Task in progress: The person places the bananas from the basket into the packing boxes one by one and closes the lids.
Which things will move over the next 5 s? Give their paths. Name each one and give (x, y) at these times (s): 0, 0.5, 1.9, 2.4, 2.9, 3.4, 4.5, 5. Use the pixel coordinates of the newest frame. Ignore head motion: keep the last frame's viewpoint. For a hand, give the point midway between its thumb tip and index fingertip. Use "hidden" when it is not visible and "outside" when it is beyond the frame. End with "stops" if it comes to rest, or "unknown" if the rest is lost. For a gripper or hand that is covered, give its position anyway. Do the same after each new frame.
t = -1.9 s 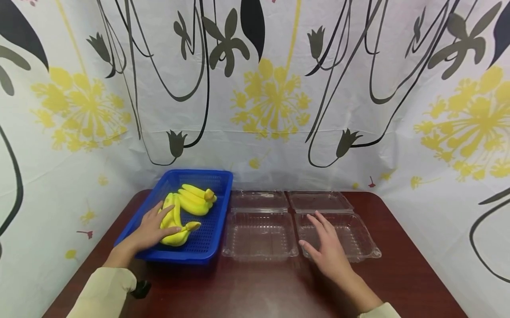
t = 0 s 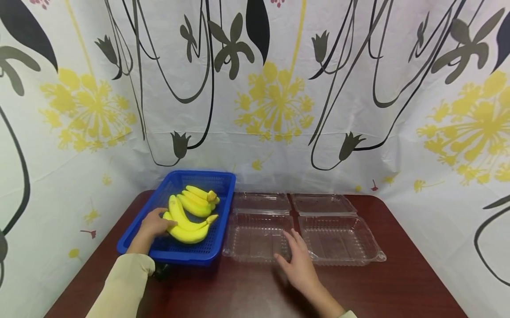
bunch of long yellow bananas: (186, 224) (187, 224) (215, 213) (237, 217) (253, 224) (257, 232) (263, 242) (264, 241)
left hand: (174, 218) (173, 218) (200, 204) (222, 202) (238, 205) (249, 210) (247, 224) (250, 228)

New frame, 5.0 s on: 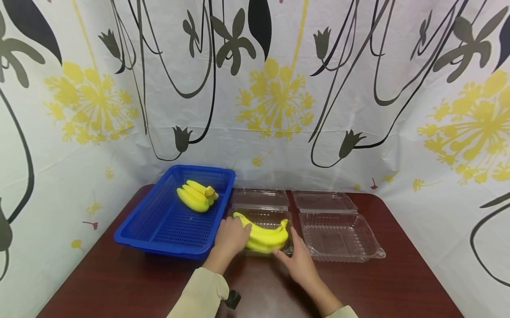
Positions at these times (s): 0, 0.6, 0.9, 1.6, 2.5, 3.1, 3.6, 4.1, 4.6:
bunch of long yellow bananas: (263, 237) (264, 237) (261, 236) (261, 236) (263, 236) (264, 239) (265, 245) stops
left hand: (249, 224) (247, 225) (243, 225) (236, 221) (239, 212) (240, 214) stops

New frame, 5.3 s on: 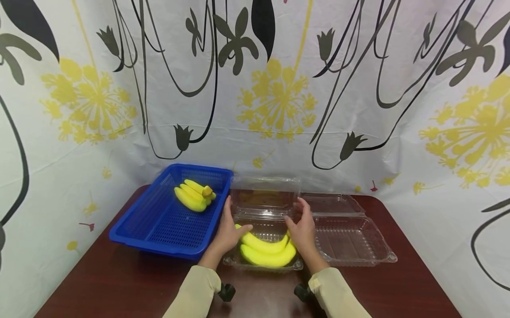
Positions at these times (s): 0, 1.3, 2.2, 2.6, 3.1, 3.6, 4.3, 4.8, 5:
bunch of long yellow bananas: (267, 250) (266, 249) (265, 231) (267, 224) stops
clear plastic clamshell box: (264, 231) (265, 235) (265, 222) (266, 217) stops
left hand: (244, 210) (244, 213) (245, 218) (246, 220) (237, 221) (238, 224) stops
right hand: (296, 207) (302, 209) (298, 211) (297, 215) (296, 223) (296, 224) (296, 223) (298, 223) (300, 224)

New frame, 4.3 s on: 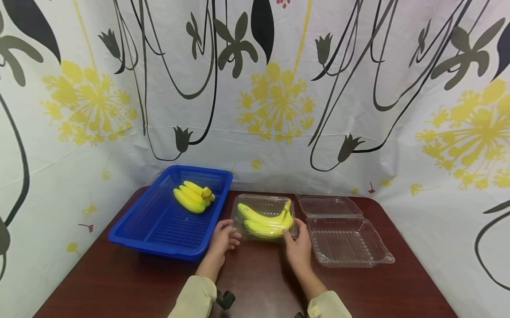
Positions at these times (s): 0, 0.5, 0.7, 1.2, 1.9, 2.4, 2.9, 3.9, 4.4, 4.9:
left hand: (238, 226) (238, 226) (237, 226) (237, 226) (237, 225) (237, 225) (238, 225) (237, 223) (253, 232) (244, 226)
right hand: (294, 224) (296, 224) (298, 225) (297, 226) (298, 225) (298, 225) (298, 224) (296, 224) (298, 233) (320, 234)

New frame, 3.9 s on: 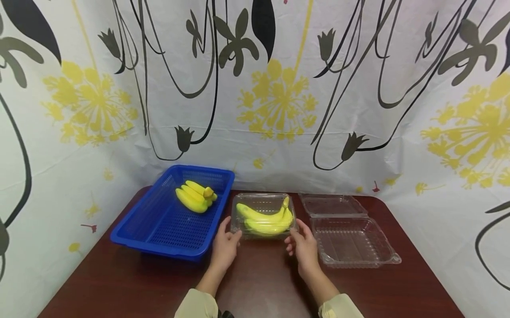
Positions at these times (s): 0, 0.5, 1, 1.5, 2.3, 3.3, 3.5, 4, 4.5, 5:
left hand: (240, 223) (255, 232) (246, 227) (226, 204) (218, 190) (215, 192) (216, 192) (219, 197) (217, 199) (216, 202)
right hand: (299, 224) (301, 233) (324, 234) (350, 230) (369, 227) (384, 231) (384, 232) (380, 237) stops

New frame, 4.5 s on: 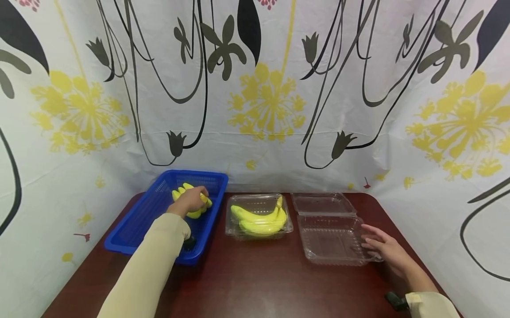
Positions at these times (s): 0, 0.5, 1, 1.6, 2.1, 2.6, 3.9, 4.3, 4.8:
bunch of short yellow bananas: (193, 200) (194, 201) (195, 207) (198, 206) (200, 201) (206, 189) (257, 194) (272, 207) (287, 212)
clear plastic clamshell box: (332, 230) (333, 230) (332, 230) (328, 230) (320, 230) stops
left hand: (210, 202) (209, 205) (206, 202) (203, 201) (203, 198) (209, 190) (258, 205) (271, 220) (286, 229)
right hand: (369, 231) (369, 232) (369, 232) (364, 233) (356, 231) (354, 231) stops

